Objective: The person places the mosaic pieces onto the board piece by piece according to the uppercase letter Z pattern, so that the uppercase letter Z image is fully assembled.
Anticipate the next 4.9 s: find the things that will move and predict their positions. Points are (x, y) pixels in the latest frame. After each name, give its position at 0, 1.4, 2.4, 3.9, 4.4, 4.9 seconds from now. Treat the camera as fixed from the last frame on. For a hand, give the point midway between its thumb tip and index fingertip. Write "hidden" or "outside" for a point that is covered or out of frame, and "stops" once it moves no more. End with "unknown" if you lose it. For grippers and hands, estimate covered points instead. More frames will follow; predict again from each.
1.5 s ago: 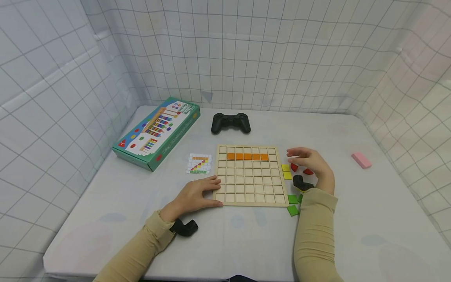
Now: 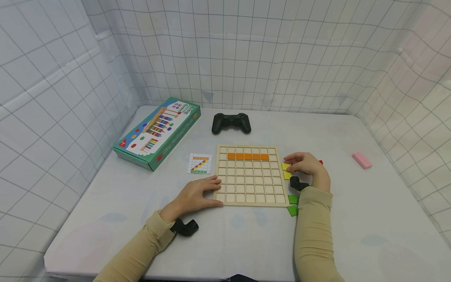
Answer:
yellow square tile: (286, 167) (267, 161) stops
right hand: (278, 164) (260, 157) (274, 151) (284, 168) (284, 171) (281, 173)

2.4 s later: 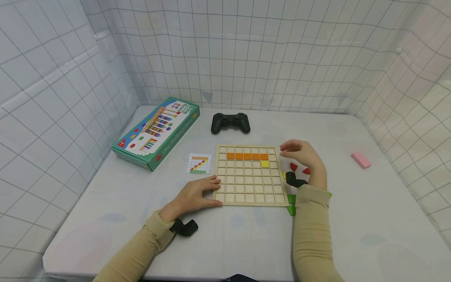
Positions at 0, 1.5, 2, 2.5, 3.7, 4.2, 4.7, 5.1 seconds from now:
yellow square tile: (285, 175) (285, 175) (285, 175) (287, 175) (287, 167) (282, 162) (261, 166) (258, 171)
right hand: (273, 151) (283, 167) (283, 171) (280, 173) (279, 167) (275, 160) (253, 163) (249, 167)

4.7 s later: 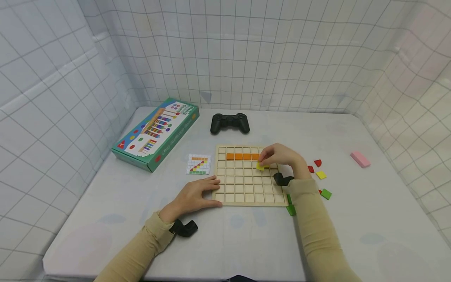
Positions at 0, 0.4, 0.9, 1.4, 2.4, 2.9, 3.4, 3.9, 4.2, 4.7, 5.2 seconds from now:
yellow square tile: (321, 175) (321, 175) (321, 175) (321, 175) (321, 175) (321, 175) (320, 175) (320, 174) (321, 174) (323, 173) (294, 167)
right hand: (253, 163) (249, 167) (254, 164) (288, 156) (313, 162) (315, 165) (314, 169) (314, 172) (314, 173) (313, 175) (286, 168)

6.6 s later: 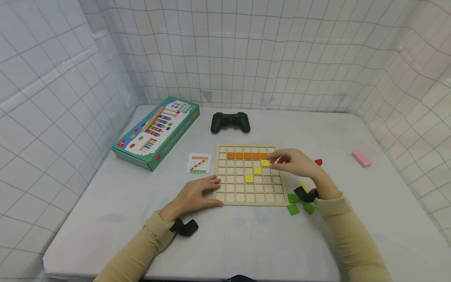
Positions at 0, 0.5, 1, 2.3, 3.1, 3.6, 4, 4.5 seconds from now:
yellow square tile: (303, 185) (303, 185) (303, 185) (302, 186) (303, 185) (302, 184) (281, 180) (245, 184)
right hand: (261, 164) (295, 161) (296, 166) (295, 185) (295, 187) (292, 185) (271, 181) (239, 182)

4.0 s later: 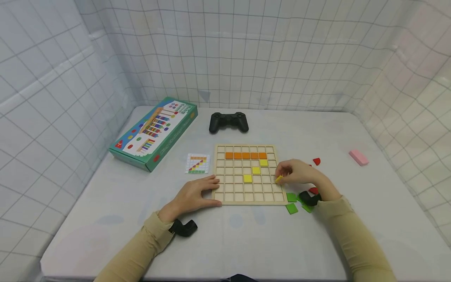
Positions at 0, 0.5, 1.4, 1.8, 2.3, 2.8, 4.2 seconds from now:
yellow square tile: (279, 179) (243, 183) (239, 187) stops
right hand: (270, 180) (238, 182) (237, 180) (265, 170) (297, 160) (301, 158) (301, 167)

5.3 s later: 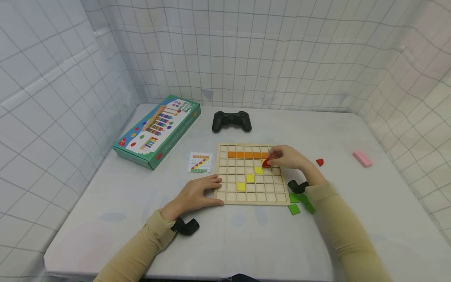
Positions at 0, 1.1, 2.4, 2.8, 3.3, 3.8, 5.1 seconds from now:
red quarter-circle tile: (296, 164) (296, 164) (296, 164) (296, 165) (296, 163) (296, 162) (281, 155)
right hand: (261, 161) (266, 148) (288, 153) (287, 158) (286, 161) (287, 162) (273, 151)

